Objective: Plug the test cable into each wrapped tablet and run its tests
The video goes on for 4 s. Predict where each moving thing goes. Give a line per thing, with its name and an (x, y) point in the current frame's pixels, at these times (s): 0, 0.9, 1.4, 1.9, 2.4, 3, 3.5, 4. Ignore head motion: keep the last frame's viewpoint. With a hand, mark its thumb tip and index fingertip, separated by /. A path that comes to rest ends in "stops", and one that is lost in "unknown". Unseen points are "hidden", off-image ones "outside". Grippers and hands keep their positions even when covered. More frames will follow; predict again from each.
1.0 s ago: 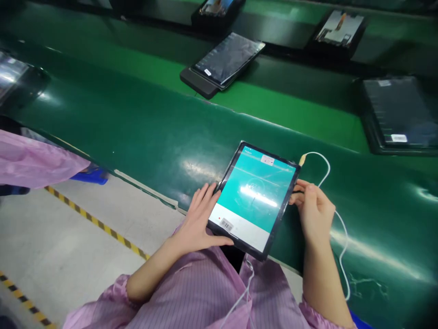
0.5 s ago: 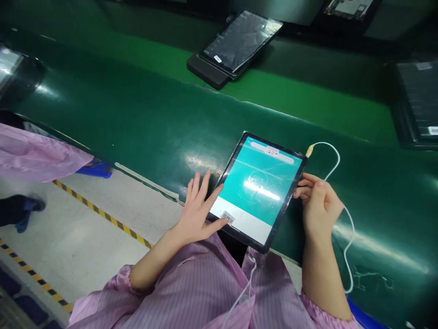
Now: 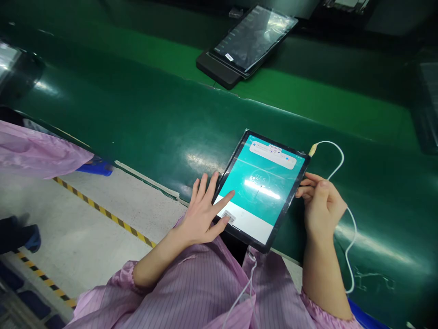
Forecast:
white test cable with yellow plug: (341, 164) (341, 164) (341, 164) (341, 164) (341, 164) (344, 160) (347, 152) hidden
left hand: (227, 215)/(236, 190) (215, 203)/(221, 181) (222, 208)/(229, 185) (221, 211)/(235, 192) (219, 206)/(226, 182) (221, 213)/(235, 193) (232, 227)/(246, 207) (228, 217)/(242, 199)
right hand: (320, 177)/(303, 177) (322, 178)/(304, 176) (323, 179)/(304, 176) (323, 178)/(304, 177) (318, 167)/(306, 168) (313, 147)/(305, 156) (297, 142)/(305, 157) unknown

